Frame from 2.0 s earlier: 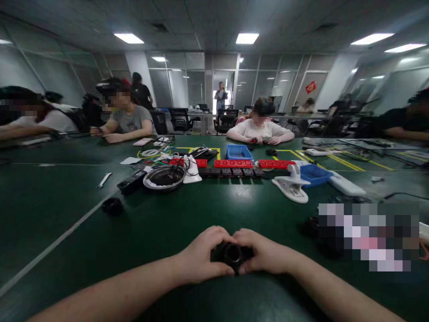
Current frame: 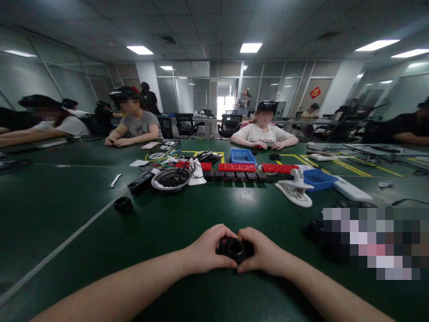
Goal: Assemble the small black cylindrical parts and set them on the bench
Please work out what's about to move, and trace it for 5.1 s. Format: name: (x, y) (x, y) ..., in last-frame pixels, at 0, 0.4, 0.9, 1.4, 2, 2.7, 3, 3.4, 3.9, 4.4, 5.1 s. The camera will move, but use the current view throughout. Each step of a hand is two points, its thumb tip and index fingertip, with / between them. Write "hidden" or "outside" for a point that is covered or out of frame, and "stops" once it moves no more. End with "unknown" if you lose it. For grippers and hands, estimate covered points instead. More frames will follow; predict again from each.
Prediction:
left hand: (236, 269)/(237, 243) (235, 261)/(236, 239) (236, 266)/(238, 241) (235, 263)/(237, 239) (236, 263)/(233, 239) (235, 258)/(238, 240) (236, 252)/(235, 240) (234, 254)/(240, 239) (235, 257)/(238, 241) stops
right hand: (240, 274)/(241, 251) (233, 272)/(232, 241) (240, 270)/(238, 252) (237, 269)/(231, 246) (233, 267)/(241, 251) (241, 270)/(240, 248) (229, 263)/(242, 247) (245, 269)/(238, 250) (238, 272)/(241, 250) (245, 270)/(236, 252) (231, 274)/(238, 245)

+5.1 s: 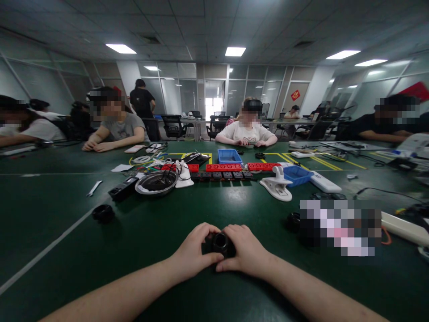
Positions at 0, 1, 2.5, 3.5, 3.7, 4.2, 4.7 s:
left hand: (219, 257)/(221, 237) (223, 255)/(225, 237) (222, 255)/(225, 235) (222, 251)/(219, 234) (221, 248)/(219, 232) stops
right hand: (216, 271)/(223, 242) (225, 267)/(228, 245) (226, 261)/(224, 245) (219, 259)/(227, 243) (217, 254)/(227, 238) (227, 259)/(226, 241) (216, 261)/(225, 236)

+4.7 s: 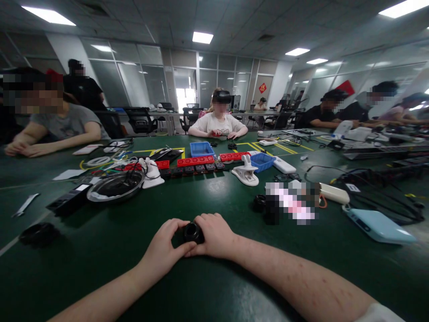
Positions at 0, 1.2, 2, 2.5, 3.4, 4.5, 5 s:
left hand: (192, 240)/(190, 228) (193, 245)/(191, 223) (193, 245)/(195, 229) (190, 239)/(196, 221) (191, 238)/(195, 220) (190, 241)/(196, 224) (192, 243)/(195, 226)
right hand: (186, 255)/(196, 229) (190, 262)/(188, 229) (193, 258)/(198, 236) (201, 248)/(194, 236) (200, 247)/(195, 235) (198, 249)/(193, 236) (196, 252)/(198, 235)

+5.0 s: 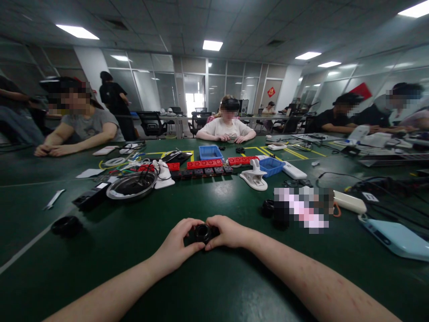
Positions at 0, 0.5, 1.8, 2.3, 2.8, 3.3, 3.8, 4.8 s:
right hand: (206, 253)/(208, 236) (209, 250)/(203, 236) (197, 255)/(206, 233) (210, 247)/(200, 235) (209, 235)/(201, 213) (209, 251)/(198, 232) (199, 246)/(207, 228) (207, 253)/(202, 237)

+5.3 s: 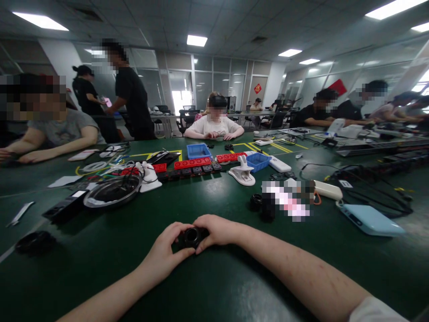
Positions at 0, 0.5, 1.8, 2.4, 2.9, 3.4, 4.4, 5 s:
black cylindrical threaded fitting: (191, 237) (191, 234) (190, 225) stops
left hand: (192, 246)/(194, 230) (188, 244)/(188, 218) (190, 232)/(192, 215) (194, 230)/(188, 221) (192, 232)/(196, 218) (194, 231)/(190, 220) (192, 229)/(188, 219) (190, 235)/(192, 221)
right hand: (195, 255)/(196, 238) (195, 261)/(185, 226) (198, 240)/(191, 228) (188, 239)/(197, 225) (199, 240)/(191, 229) (191, 245)/(196, 227) (187, 238)/(197, 223) (197, 241)/(192, 232)

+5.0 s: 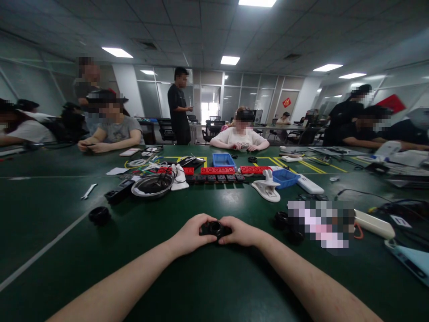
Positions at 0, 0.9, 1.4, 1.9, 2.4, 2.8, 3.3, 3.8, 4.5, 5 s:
right hand: (221, 245)/(217, 235) (218, 247)/(211, 223) (220, 243)/(217, 234) (211, 246)/(218, 231) (221, 244)/(216, 236) (212, 241)/(220, 230) (221, 246)/(213, 223) (222, 244)/(220, 234) (219, 242)/(214, 230) (214, 245)/(220, 231)

